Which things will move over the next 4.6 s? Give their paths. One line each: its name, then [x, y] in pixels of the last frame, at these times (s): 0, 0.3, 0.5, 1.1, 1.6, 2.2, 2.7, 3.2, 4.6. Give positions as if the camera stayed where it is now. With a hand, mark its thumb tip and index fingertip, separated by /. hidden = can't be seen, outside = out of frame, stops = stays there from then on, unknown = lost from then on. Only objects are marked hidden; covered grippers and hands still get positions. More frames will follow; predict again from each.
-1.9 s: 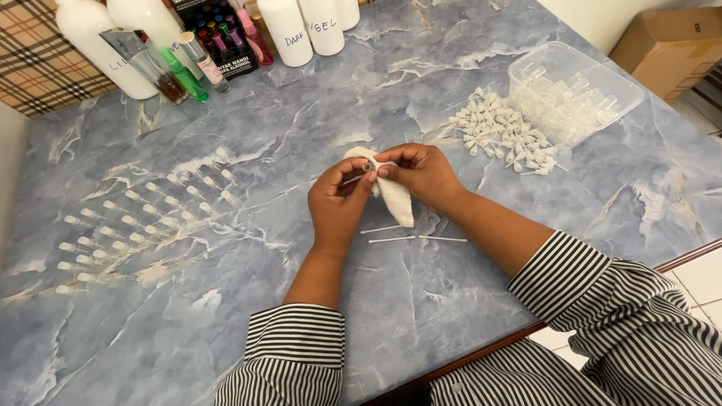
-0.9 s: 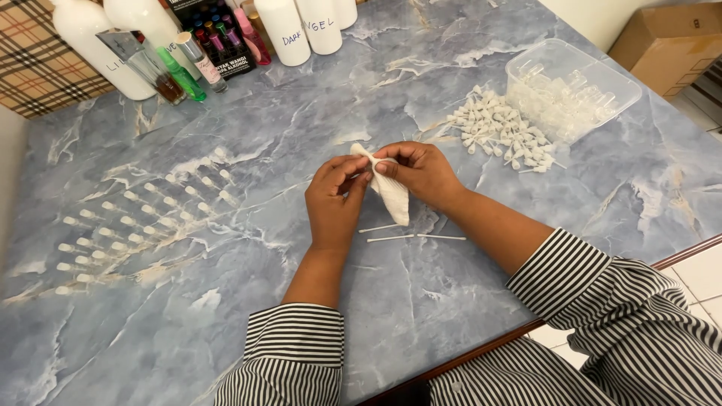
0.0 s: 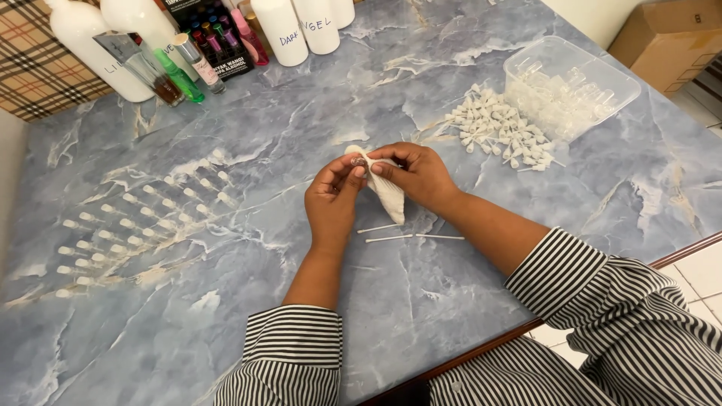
white wiping cloth: [387, 192] [387, 191] [393, 186] [386, 191] [388, 216] stops
small clear glass vial: [358, 162] [354, 160] [353, 159] [349, 163] [348, 164] [341, 163] [352, 164] [362, 171] [352, 172]
white cotton swab: [380, 228] [380, 228] [380, 228] [380, 228] [380, 228] [369, 215] [372, 158] [369, 170] [369, 170]
left hand: [362, 167]/[355, 154] [356, 165]/[350, 153] [355, 165]/[347, 153] [351, 170]/[346, 157] [351, 171]/[347, 158] [344, 168]/[338, 155] [354, 170]/[352, 158] [370, 174]/[363, 164] [361, 173]/[354, 165]
right hand: [371, 167]/[370, 154] [374, 164]/[374, 153] [382, 162]/[381, 150] [376, 200]/[371, 189] [379, 234]/[380, 228] [368, 214]/[375, 212] [381, 161]/[377, 158] [378, 164]/[376, 168] [382, 165]/[390, 164]

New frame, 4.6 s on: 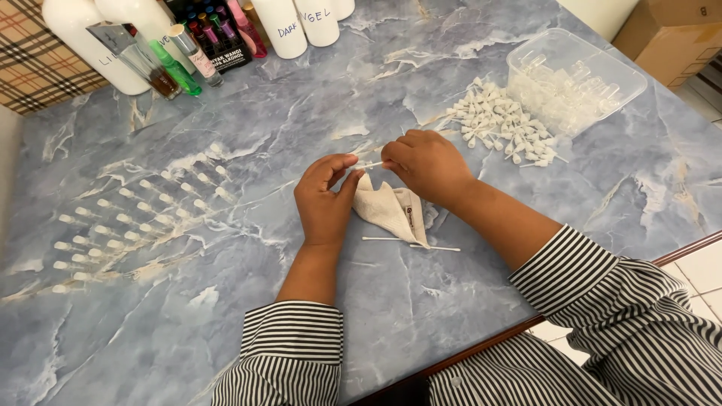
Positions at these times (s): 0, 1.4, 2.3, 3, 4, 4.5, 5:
white cotton swab: [371, 165] [370, 164] [369, 168] [386, 163] [383, 247] stops
left hand: [363, 168]/[355, 160] [364, 169]/[357, 163] [360, 170]/[356, 164] [351, 169]/[343, 151] [361, 169]/[357, 157] [366, 176]/[363, 164] [366, 176]/[360, 166]
right hand: [384, 160]/[392, 158] [381, 160]/[391, 162] [381, 166]/[387, 165] [394, 163]/[399, 161] [384, 177]/[377, 162] [379, 186]/[368, 165] [377, 186]/[368, 165]

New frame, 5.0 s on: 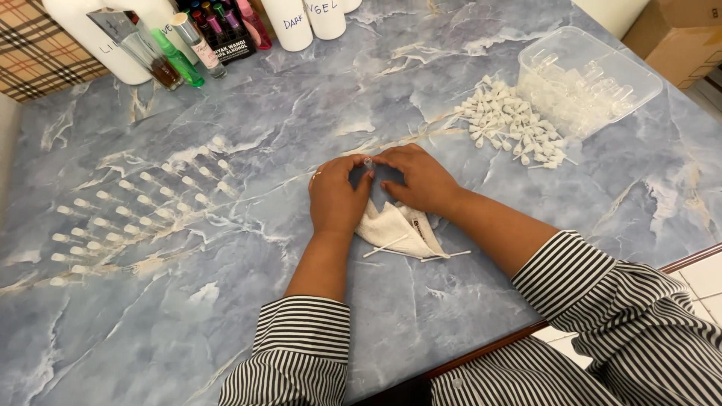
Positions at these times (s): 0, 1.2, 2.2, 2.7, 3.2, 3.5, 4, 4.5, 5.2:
white spray cap with dip tube: hidden hidden hidden [524, 121] [473, 116] [402, 147] [356, 191] stops
left hand: [371, 174]/[365, 163] [361, 156]/[356, 139] [500, 150]/[506, 141] [513, 130]/[522, 119] [475, 121]/[472, 109] [403, 150]/[396, 138] [357, 197]/[348, 181] [365, 199]/[356, 180] [364, 198]/[356, 182]
right hand: [382, 183]/[373, 162] [454, 122]/[452, 111] [518, 147]/[522, 144] [524, 128]/[530, 123] [474, 129]/[478, 112] [411, 161]/[407, 147] [365, 187]/[360, 183] stops

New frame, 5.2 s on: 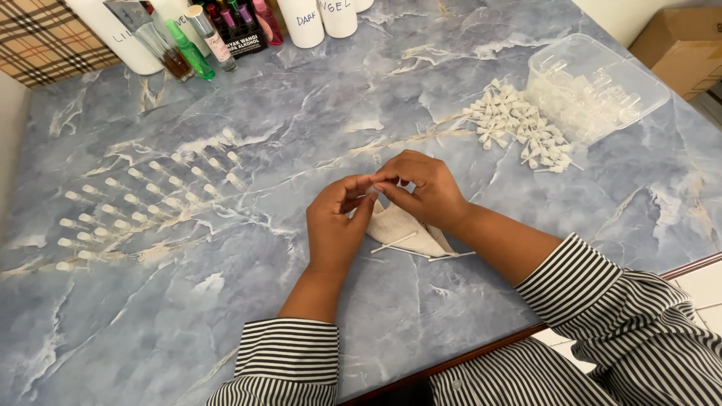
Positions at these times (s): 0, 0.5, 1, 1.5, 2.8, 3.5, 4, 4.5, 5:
white wiping cloth: [405, 231] [405, 231] [405, 231] [405, 231] [405, 231] [405, 231] [398, 231] [384, 204] [390, 208]
white cotton swab: [393, 242] [393, 242] [390, 247] [376, 184] [376, 189] [381, 267] [375, 299] stops
white spray cap with dip tube: [372, 189] [358, 185] [359, 186] [345, 180] [351, 184] [343, 179] [344, 179] hidden hidden
left hand: [377, 194]/[370, 177] [362, 188]/[351, 170] [362, 187]/[355, 171] [344, 181]/[339, 171] [353, 183]/[345, 171] [345, 182]/[340, 165] [347, 182]/[340, 165] [372, 194]/[356, 165] [384, 199]/[365, 167]
right hand: [375, 183]/[373, 180] [389, 236]/[393, 221] [405, 250]/[404, 241] [389, 190]/[383, 187] [388, 191]/[386, 191] [387, 268]/[382, 259] [390, 224]/[383, 220] [386, 193]/[376, 170] [387, 189]/[385, 187]

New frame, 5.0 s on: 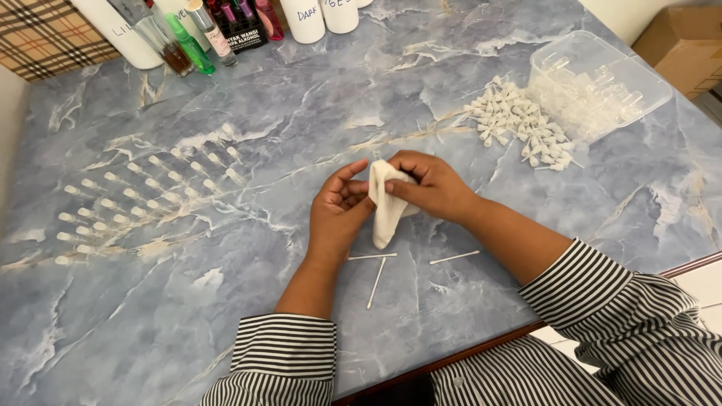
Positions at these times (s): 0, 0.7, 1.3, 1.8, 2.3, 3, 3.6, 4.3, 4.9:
white wiping cloth: [388, 203] [403, 183] [409, 276] stops
small clear glass vial: hidden hidden hidden hidden hidden [377, 155] [375, 158] [368, 137] [378, 132]
white spray cap with dip tube: hidden [369, 180] [371, 182] [375, 183] [391, 135] [385, 140] [377, 150] [364, 118] [382, 117]
left hand: [382, 194]/[364, 163] [371, 188]/[358, 168] [371, 186]/[367, 178] [376, 188]/[371, 180] [378, 178]/[365, 147] [381, 170]/[379, 155] [381, 170]/[377, 156] [366, 141]/[352, 113] [374, 143]/[365, 128]
right hand: [386, 184]/[384, 182] [403, 167]/[403, 168] [379, 192]/[378, 187] [378, 186]/[379, 176] [395, 140]/[395, 129] [392, 137]/[388, 133] [378, 153]/[374, 153] [370, 151]/[371, 97] [375, 140]/[374, 104]

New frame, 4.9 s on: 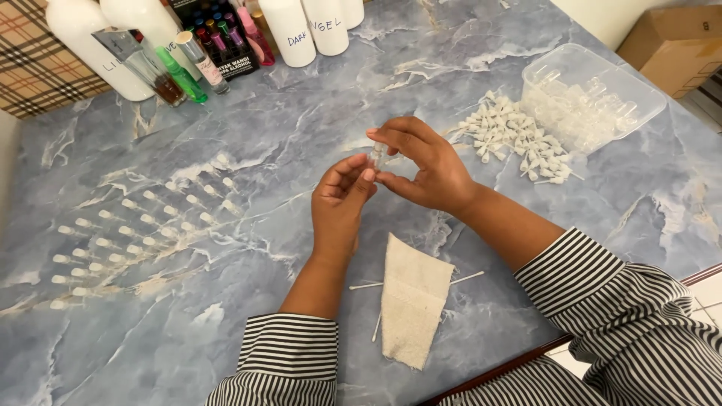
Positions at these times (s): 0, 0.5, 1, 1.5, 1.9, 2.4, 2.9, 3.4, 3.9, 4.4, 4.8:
small clear glass vial: [376, 160] [369, 159] [373, 157] [371, 164] [330, 174] [128, 271] [103, 292] stops
white spray cap with dip tube: [379, 145] [383, 151] [373, 140] [370, 152] [332, 162] [117, 261] [94, 282] stops
left hand: [372, 172]/[362, 156] [365, 170]/[350, 158] [370, 169]/[366, 158] [373, 170]/[365, 160] [331, 179]/[325, 166] [139, 278]/[121, 265] [118, 309]/[98, 290] [123, 308]/[99, 291] [123, 308]/[99, 293] [130, 304]/[117, 301] [177, 283]/[170, 276]
right hand: [373, 169]/[370, 135] [388, 154]/[383, 142] [378, 162]/[378, 140] [374, 168]/[375, 153] [338, 175]/[341, 163] [149, 262]/[144, 252] [127, 284]/[125, 281] [123, 283]/[119, 274] [124, 282]/[115, 269] [130, 285]/[134, 278] [206, 272]/[205, 265]

